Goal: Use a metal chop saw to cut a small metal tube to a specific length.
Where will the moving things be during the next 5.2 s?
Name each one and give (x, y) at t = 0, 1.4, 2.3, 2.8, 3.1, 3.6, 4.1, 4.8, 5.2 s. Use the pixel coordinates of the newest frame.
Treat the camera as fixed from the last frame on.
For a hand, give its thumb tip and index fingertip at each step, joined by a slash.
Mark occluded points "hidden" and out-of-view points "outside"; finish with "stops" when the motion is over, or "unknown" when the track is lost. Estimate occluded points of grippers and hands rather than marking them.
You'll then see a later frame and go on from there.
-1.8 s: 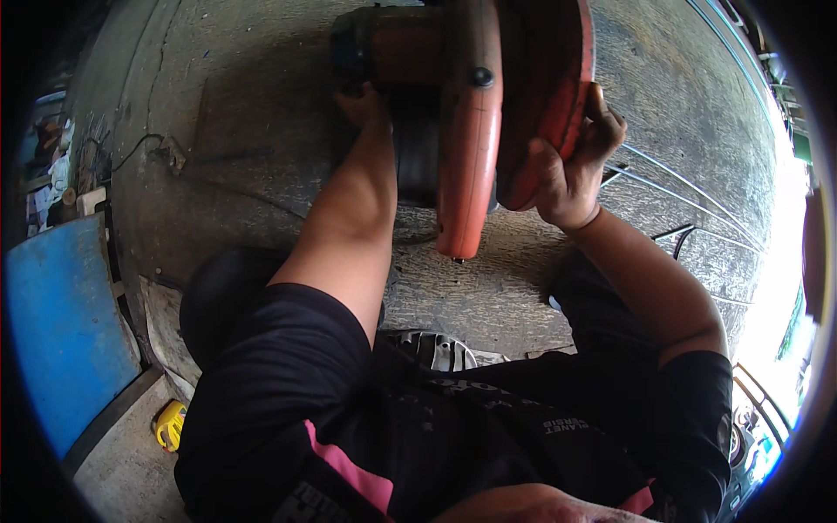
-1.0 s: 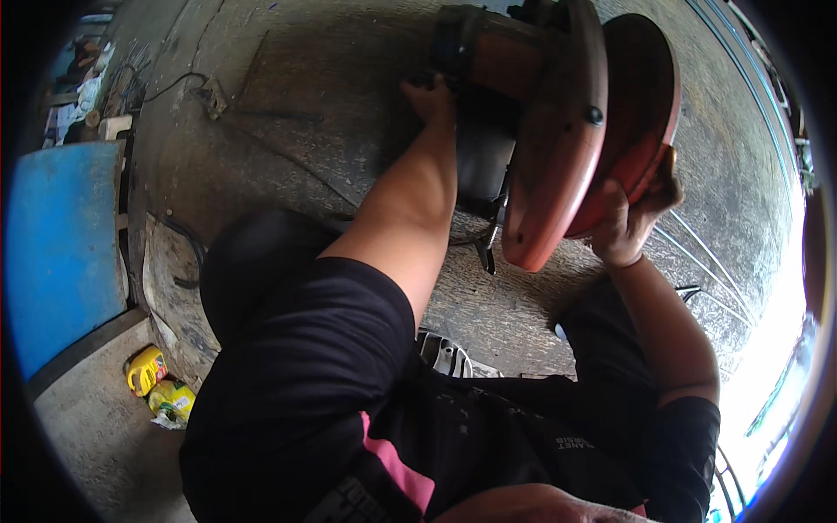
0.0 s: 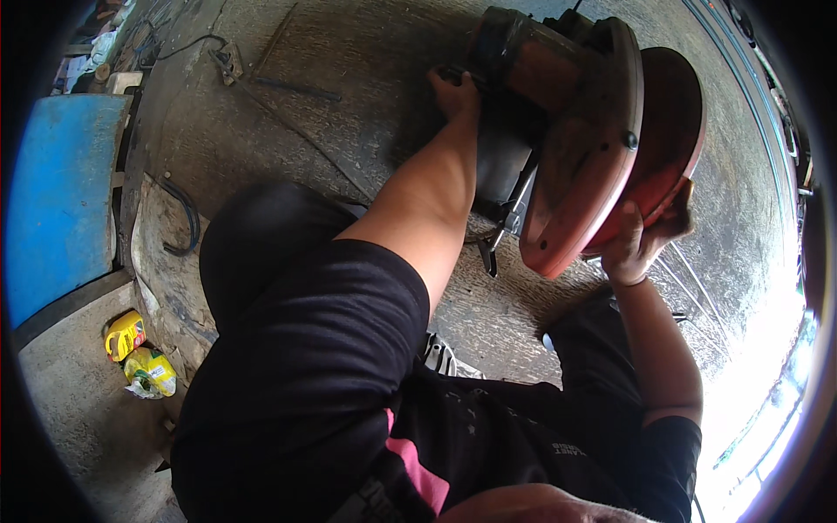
red chop saw: (595, 128) (616, 136) (648, 104) (634, 51) (655, 62) (666, 74) stops
short metal tube: hidden (495, 98) (498, 103) (472, 87) (472, 64) (573, 100) (462, 38) (387, 106) (391, 113)
left hand: (467, 74)/(443, 68) (459, 76)/(439, 70) (441, 74)/(441, 75) (378, 54)/(382, 55) (363, 23)/(370, 25) outside (486, 23)/(491, 16) (386, 114)/(385, 111) (387, 123)/(379, 119)
right hand: (629, 204)/(685, 186) (689, 153)/(717, 125) (731, 55)/(727, 48) (740, 53)/(743, 57) unknown

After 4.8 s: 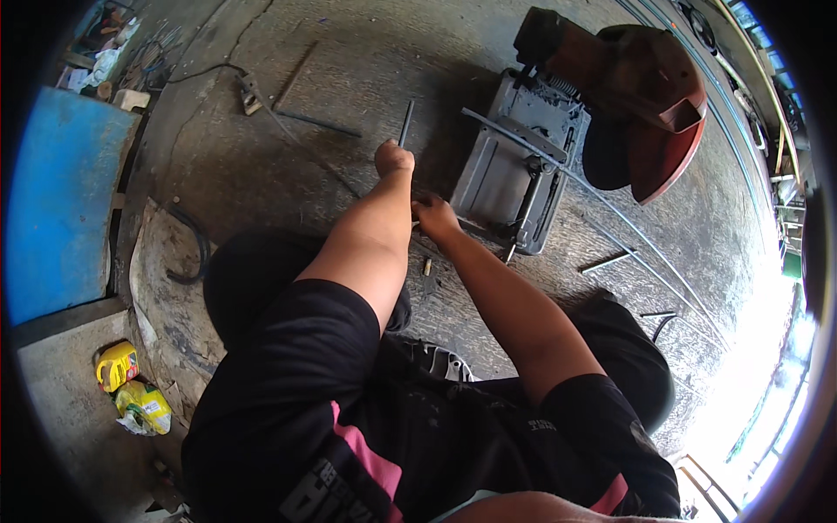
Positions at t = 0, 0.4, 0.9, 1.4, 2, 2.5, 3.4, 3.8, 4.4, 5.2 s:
short metal tube: (402, 144) (404, 150) (418, 164) hidden hidden hidden hidden hidden hidden hidden
left hand: (399, 152)/(398, 149) (399, 160)/(392, 156) (451, 198)/(440, 197) (495, 235)/(483, 243) (477, 250)/(471, 250) (495, 258)/(495, 251) (488, 262)/(471, 245) (481, 258)/(477, 257) (482, 257)/(484, 260) (479, 255)/(473, 249)
right hand: (411, 202)/(414, 203) (436, 206)/(439, 203) (499, 259)/(504, 255) (509, 277)/(506, 271) (514, 296)/(513, 269) (511, 306)/(509, 279) (513, 289)/(516, 259) (520, 288)/(526, 259) (510, 287)/(505, 258) (517, 286)/(522, 257)

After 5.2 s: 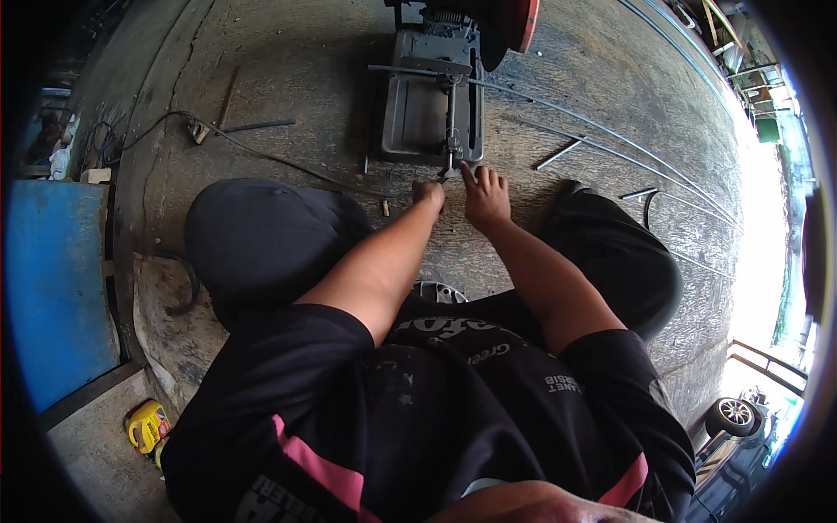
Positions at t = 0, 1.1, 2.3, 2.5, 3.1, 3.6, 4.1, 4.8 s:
left hand: (433, 188)/(428, 187) (454, 192)/(426, 167) (456, 216)/(461, 196) (459, 215)/(446, 191) (450, 202)/(437, 178) (446, 201)/(431, 177) (450, 202)/(453, 201) (428, 183)/(394, 165)
right hand: (473, 195)/(466, 167) (484, 216)/(468, 202) (493, 190)/(488, 164) (488, 190)/(482, 164) (474, 193)/(468, 173) (491, 182)/(491, 167) (494, 181)/(495, 162) (488, 207)/(486, 195)

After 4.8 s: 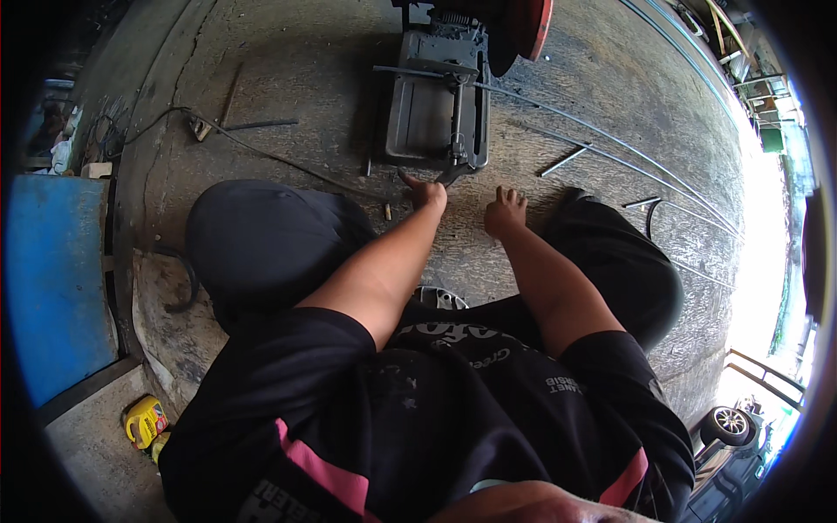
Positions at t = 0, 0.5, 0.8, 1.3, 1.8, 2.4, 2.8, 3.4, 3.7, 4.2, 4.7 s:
left hand: (431, 187)/(398, 168) (431, 192)/(401, 179) (436, 191)/(407, 177) (436, 192)/(409, 179) (456, 211)/(450, 174) (452, 229)/(452, 221) (450, 201)/(426, 177) (450, 196)/(439, 177) (440, 170)/(441, 168) (440, 179)/(438, 172) (447, 179)/(443, 172)
right hand: (491, 213)/(489, 201) (491, 201)/(483, 173) (471, 194)/(461, 161) (469, 199)/(465, 166) (480, 185)/(480, 150) (481, 183)/(486, 145) (464, 193)/(445, 163) (479, 192)/(468, 172) (469, 194)/(469, 170) (457, 195)/(457, 182) (444, 193)/(445, 189)

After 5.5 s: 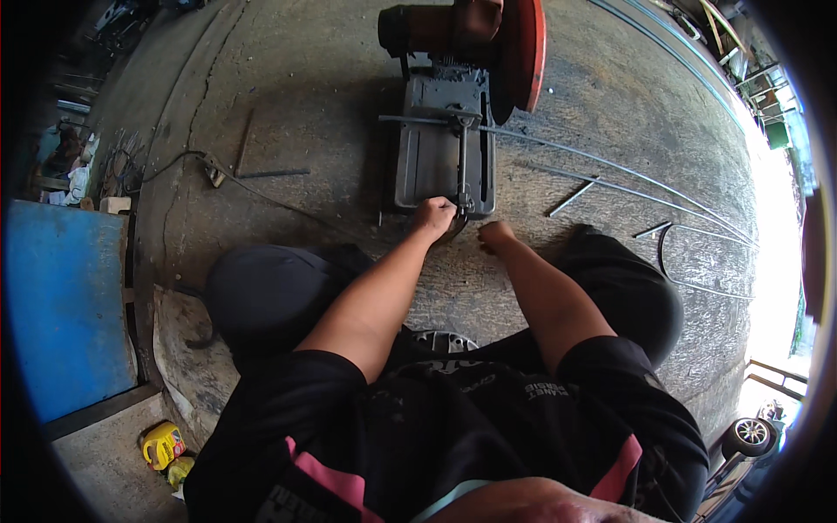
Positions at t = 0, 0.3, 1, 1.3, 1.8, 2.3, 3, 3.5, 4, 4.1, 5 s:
red chop saw: (479, 42) (479, 42) (485, 31) (478, 29) (476, 21) (475, 29) (484, 54) (483, 70) (478, 84) (478, 85) (470, 94)
left hand: (448, 204)/(450, 206) (407, 104)/(405, 100) outside outside outside outside (489, 24)/(477, 20) (496, 53)/(460, 28) (494, 90)/(487, 95) (494, 95)/(488, 101) (489, 127)/(486, 134)
right hand: (480, 239)/(477, 240) (559, 105)/(555, 106) (520, 18)/(541, 5) (512, 17)/(539, 0) outside (517, 16)/outside (511, 69)/(541, 44) (509, 92)/(540, 66) (506, 115)/(535, 89) (505, 119)/(534, 93) (499, 143)/(528, 117)

